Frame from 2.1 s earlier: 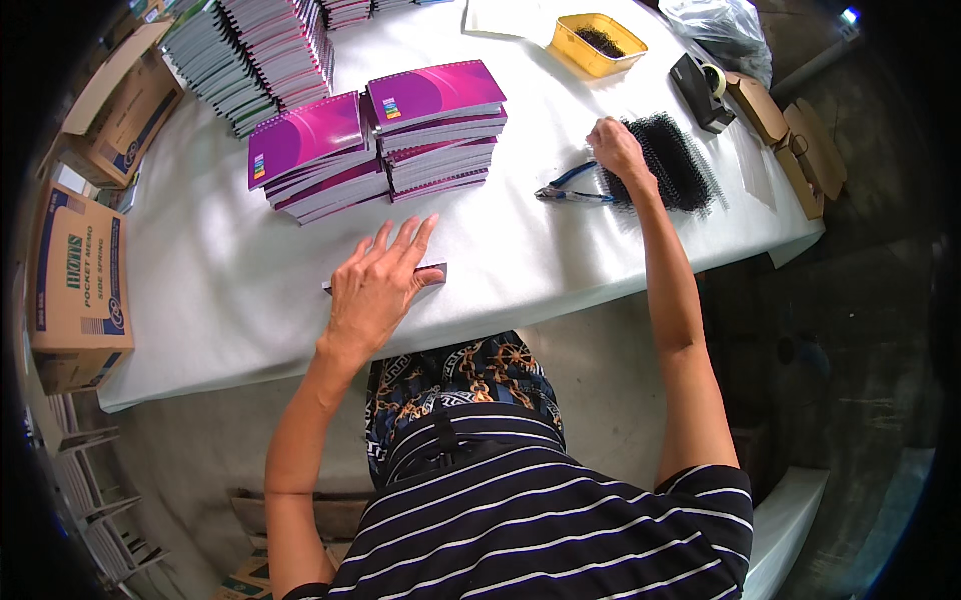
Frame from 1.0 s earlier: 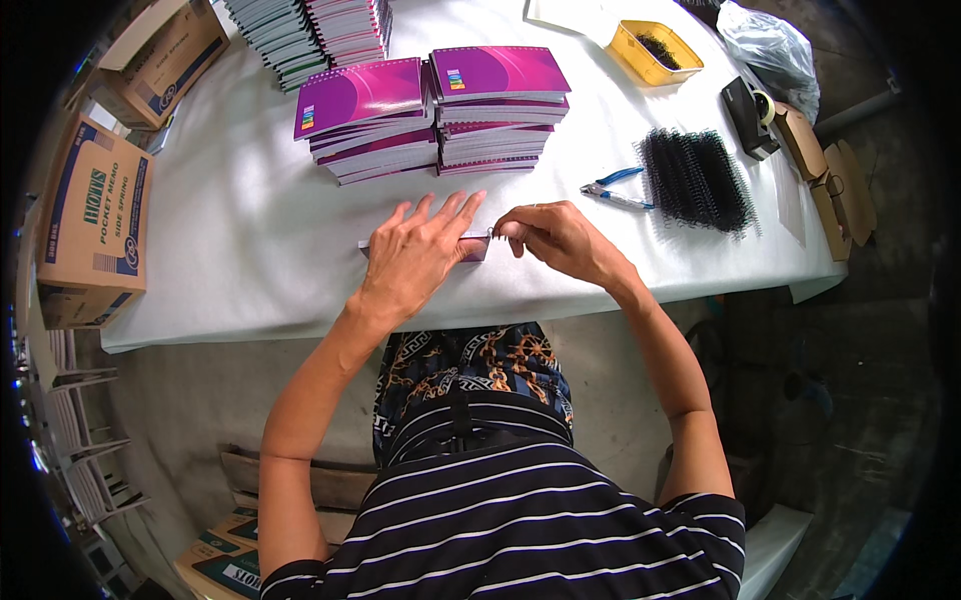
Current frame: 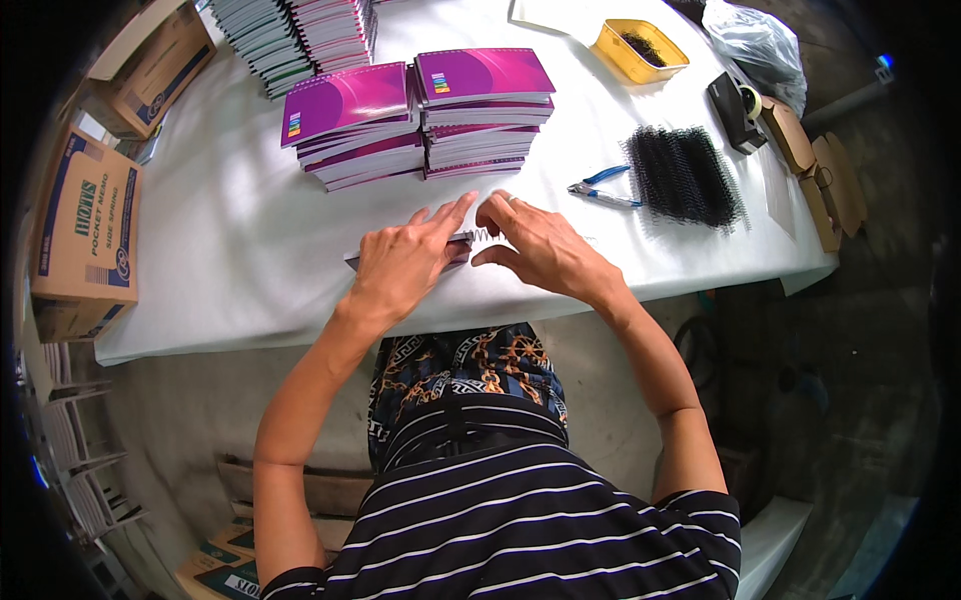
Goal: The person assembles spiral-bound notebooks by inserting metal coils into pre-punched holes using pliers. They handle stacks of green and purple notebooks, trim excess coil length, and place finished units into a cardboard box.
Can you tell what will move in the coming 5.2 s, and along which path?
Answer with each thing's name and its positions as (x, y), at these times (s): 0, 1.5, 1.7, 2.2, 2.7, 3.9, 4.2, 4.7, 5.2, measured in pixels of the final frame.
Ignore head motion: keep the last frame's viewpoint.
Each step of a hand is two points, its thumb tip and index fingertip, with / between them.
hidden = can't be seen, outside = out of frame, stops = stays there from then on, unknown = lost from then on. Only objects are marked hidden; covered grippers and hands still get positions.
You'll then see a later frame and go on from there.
purple pocket notebook: (411, 255) (424, 291) (424, 293) (408, 295) (389, 281) (407, 266) (413, 257) stops
black spiral coil: (526, 235) (533, 269) (534, 276) (519, 292) (492, 259) (446, 255) (442, 246) (432, 249) (431, 244)
brown rubbing pad: hidden (490, 59) (490, 59) (566, 82) (509, 200) (410, 235) (407, 232) (407, 230) (478, 200)
left hand: (458, 253)/(474, 194) (441, 290)/(481, 241) (442, 296)/(483, 251) (428, 305)/(475, 262) (437, 282)/(441, 197) (412, 267)/(361, 171) (418, 268)/(345, 182) (420, 261)/(349, 184) (393, 271)/(404, 215)
right hand: (488, 246)/(487, 226) (446, 120)/(417, 110) (488, 100)/(465, 94) (563, 134)/(556, 91) (549, 204)/(508, 201) (472, 229)/(430, 231) (465, 229)/(424, 231) (452, 237)/(415, 226) (498, 222)/(490, 182)

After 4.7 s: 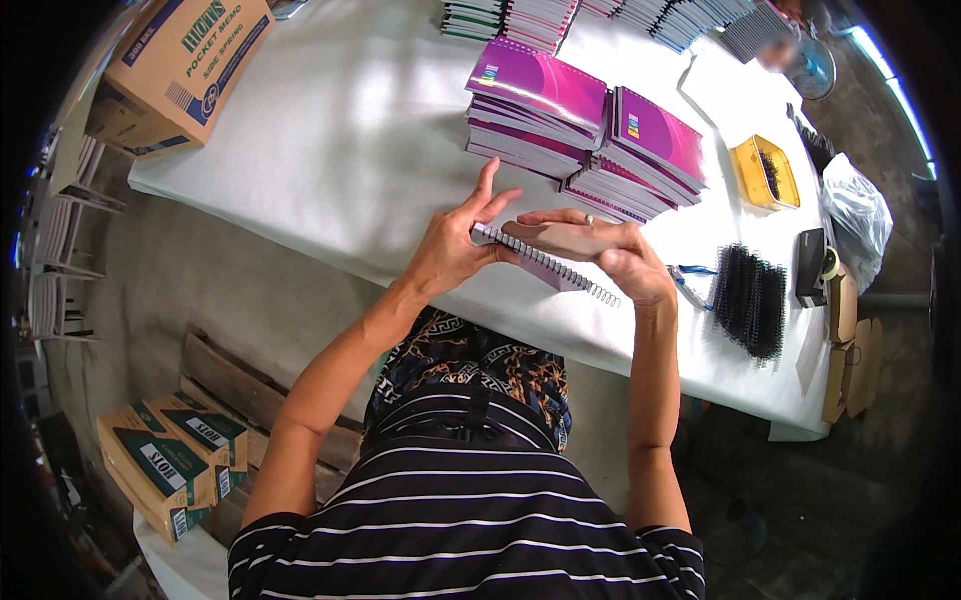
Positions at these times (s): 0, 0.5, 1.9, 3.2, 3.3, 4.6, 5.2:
purple pocket notebook: (529, 258) (533, 256) (495, 232) (347, 147) stops
black spiral coil: (548, 261) (549, 255) (521, 242) (384, 136) (377, 149) stops
brown rubbing pad: (559, 240) (608, 241) (594, 257) stops
blue-handled pliers: (689, 280) (689, 280) (553, 308) (693, 310) stops
purple pocket notebook: (538, 81) (538, 81) (538, 81) (541, 83) (537, 92) (507, 251) (501, 257)
left hand: (523, 262)/(496, 157) (503, 260)/(533, 215) (516, 276)/(516, 224) (399, 154)/(406, 119) (404, 143)/(425, 127) (541, 273)/(572, 232) (537, 276)/(567, 228)
right hand: (583, 265)/(542, 232) (609, 268)/(616, 229) (552, 315)/(564, 285) (563, 133)/(559, 103) (560, 144)/(556, 114) (717, 254)/(725, 258) (568, 284)/(573, 262)

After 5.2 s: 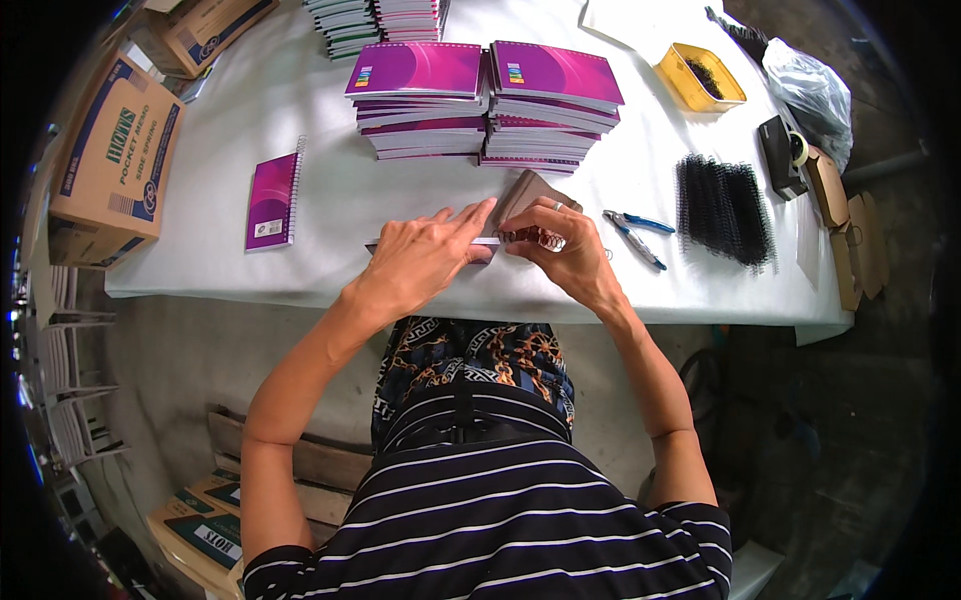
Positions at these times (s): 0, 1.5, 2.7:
brown rubbing pad: (536, 206) (537, 246) (491, 206)
purple pocket notebook: (434, 247) (429, 262) (440, 227)
black spiral coil: (550, 240) (535, 264) (506, 244)
left hand: (478, 254)/(491, 198) (469, 265)/(484, 195) (441, 244)/(437, 174)
right hand: (510, 252)/(506, 228) (561, 248)/(530, 230) (523, 198)/(505, 196)

